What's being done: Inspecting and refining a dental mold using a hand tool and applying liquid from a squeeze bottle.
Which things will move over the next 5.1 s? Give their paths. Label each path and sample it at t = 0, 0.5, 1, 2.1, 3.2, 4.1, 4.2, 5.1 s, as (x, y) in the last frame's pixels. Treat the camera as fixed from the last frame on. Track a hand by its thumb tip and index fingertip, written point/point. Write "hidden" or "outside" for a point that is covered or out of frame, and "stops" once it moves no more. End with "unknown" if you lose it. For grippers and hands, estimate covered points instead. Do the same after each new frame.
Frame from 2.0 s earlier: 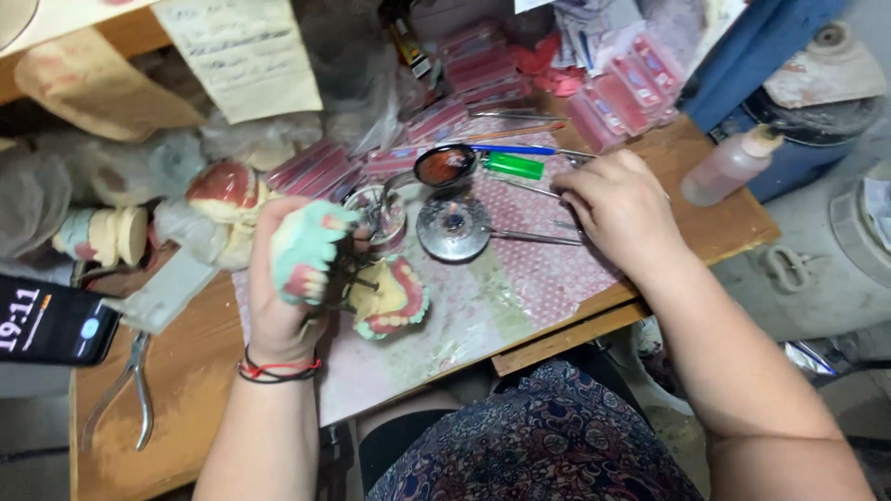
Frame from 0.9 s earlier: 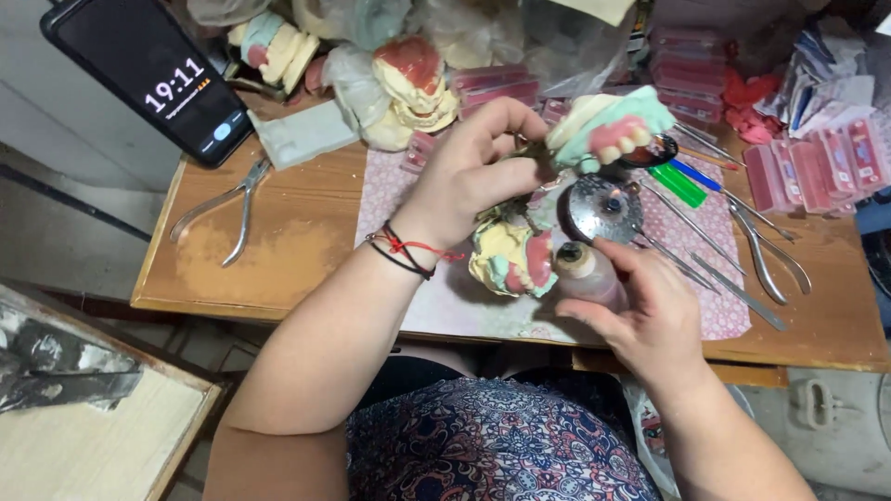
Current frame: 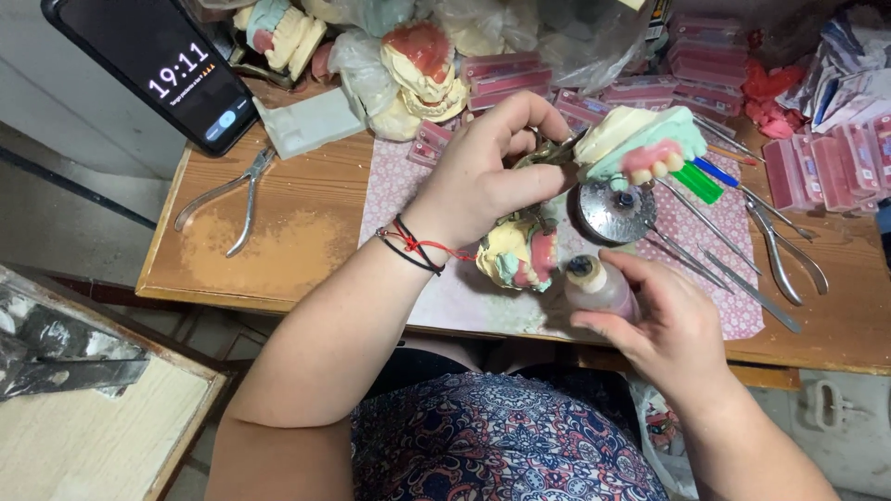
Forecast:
hinged dental mold articulator with green and cream casts: (571, 195) (572, 193) (594, 197) (598, 234) (595, 209) (599, 281) (600, 278) (582, 280)
translucent pinkish squeeze bottle: (597, 287) (603, 296) (638, 291) (649, 288) (674, 286) (662, 266) (647, 270) (665, 268)
left hand: (557, 179)/(561, 144) (555, 181)/(566, 141) (564, 209)/(581, 126) (598, 249)/(596, 193) (602, 229)/(589, 168) (602, 290)/(566, 286) (602, 286)/(568, 284) (593, 284)/(551, 276)
right hand: (577, 328)/(607, 258) (584, 336)/(611, 267) (610, 325)/(650, 261) (613, 311)/(666, 251) (636, 318)/(697, 251) (624, 295)/(676, 237) (611, 298)/(663, 239) (628, 290)/(683, 239)

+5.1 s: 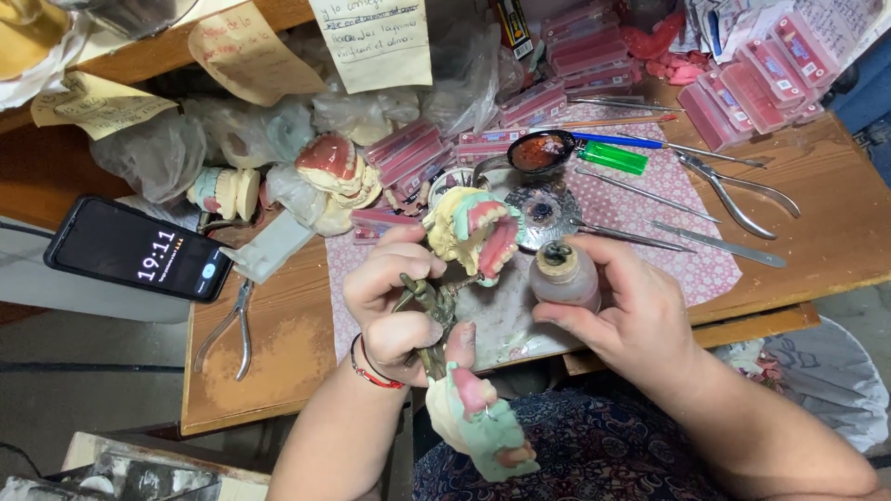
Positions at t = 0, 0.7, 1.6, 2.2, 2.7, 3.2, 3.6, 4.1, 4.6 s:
hinged dental mold articulator with green and cream casts: (459, 327) (457, 326) (455, 327) (451, 325) (448, 324) (448, 319) (440, 315) (448, 313) (435, 315)
translucent pinkish squeeze bottle: (564, 276) (543, 301) (551, 292) (545, 301) (560, 279) (574, 262) (568, 277) (536, 302) (843, 171)
left hand: (473, 326)/(429, 334) (471, 327)/(430, 335) (470, 327)/(431, 335) (468, 322)/(430, 328) (467, 322)/(427, 328) (460, 318)/(421, 315) (453, 311)/(410, 306) (457, 312)/(420, 309) (435, 316)/(401, 311)
right hand: (541, 306)/(572, 242) (524, 332)/(543, 269) (528, 323)/(557, 257) (525, 331)/(549, 267) (539, 308)/(570, 247) (545, 300)/(584, 228) (541, 307)/(578, 240) (519, 338)/(540, 271) (783, 191)/(859, 156)

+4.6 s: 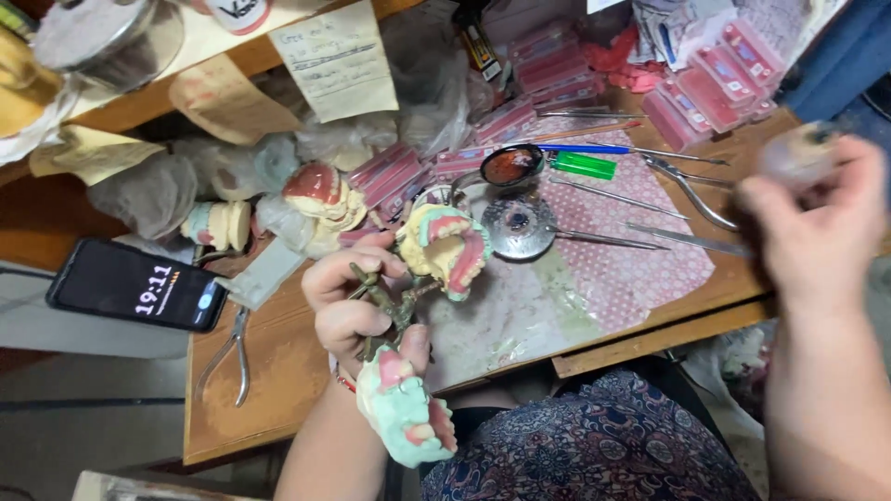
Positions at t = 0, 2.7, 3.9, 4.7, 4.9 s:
hinged dental mold articulator with green and cream casts: (412, 323) (398, 323) (480, 368) (465, 367) (481, 367)
translucent pinkish squeeze bottle: (796, 161) (740, 196) stops
left hand: (412, 324)/(380, 322) (377, 329)/(376, 297) (441, 367)/(451, 327) (436, 329)/(444, 315) (456, 351)/(448, 307)
right hand: (743, 183)/(806, 146) (795, 237)/(782, 222) (532, 461)/(568, 317) (507, 425)/(532, 328) (498, 415)/(523, 330)

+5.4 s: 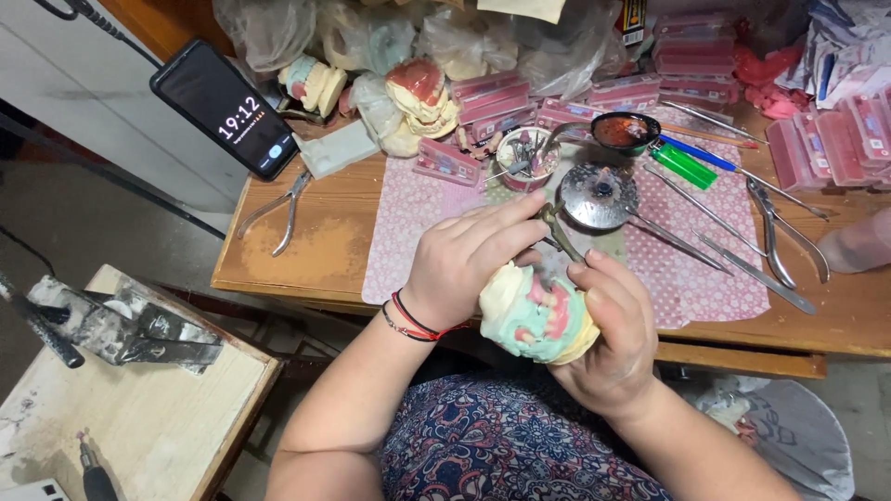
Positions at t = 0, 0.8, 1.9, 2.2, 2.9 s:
hinged dental mold articulator with green and cream casts: (539, 306) (557, 280) (523, 282) (521, 280) (517, 265)
left hand: (542, 251)/(544, 227) (504, 255)/(539, 219) (521, 324)/(515, 224) (510, 297)/(520, 227) (501, 292)/(521, 218)
right hand: (532, 342)/(592, 299) (515, 327)/(597, 257) (529, 348)/(576, 286) (535, 342)/(575, 295) (533, 320)/(562, 279)

